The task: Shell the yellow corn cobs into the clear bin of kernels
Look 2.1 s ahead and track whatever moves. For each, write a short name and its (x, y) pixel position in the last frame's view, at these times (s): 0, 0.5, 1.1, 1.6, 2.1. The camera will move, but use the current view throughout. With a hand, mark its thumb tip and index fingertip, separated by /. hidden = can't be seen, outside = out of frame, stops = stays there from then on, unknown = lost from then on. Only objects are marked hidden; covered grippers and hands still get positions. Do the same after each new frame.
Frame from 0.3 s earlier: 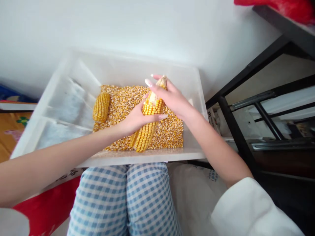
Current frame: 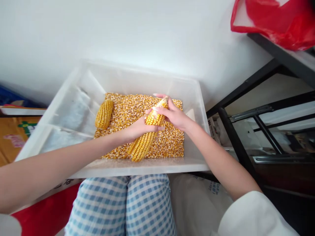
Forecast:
left hand: (162, 129)/(163, 123) (162, 130)/(162, 122) (158, 128)/(159, 126) (157, 128)/(158, 130) (155, 129)/(158, 131)
right hand: (157, 110)/(157, 96) (156, 107)/(157, 105) (158, 104)/(155, 102) stops

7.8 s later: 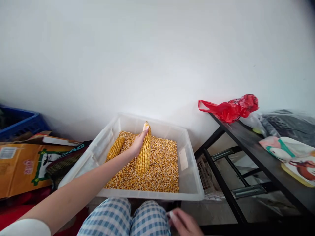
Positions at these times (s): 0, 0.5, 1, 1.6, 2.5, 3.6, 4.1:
yellow corn cob with a bare tip: (144, 149) (149, 151) (149, 153) (153, 148) (144, 141) (143, 145) (145, 145)
left hand: (148, 130)/(152, 134) (153, 126)/(163, 135) (156, 131)/(164, 134) (157, 134)/(162, 143) unknown
right hand: (176, 221)/(171, 224) (158, 127)/(155, 123) (160, 134)/(160, 133) (171, 130)/(170, 132) (147, 141)/(143, 144) (145, 145)/(144, 137) (147, 142)/(144, 141)

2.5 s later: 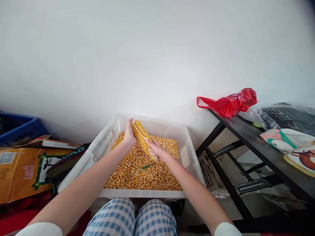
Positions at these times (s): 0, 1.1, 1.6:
right hand: (147, 140)/(144, 143) (146, 144)/(144, 135) (147, 141)/(144, 140)

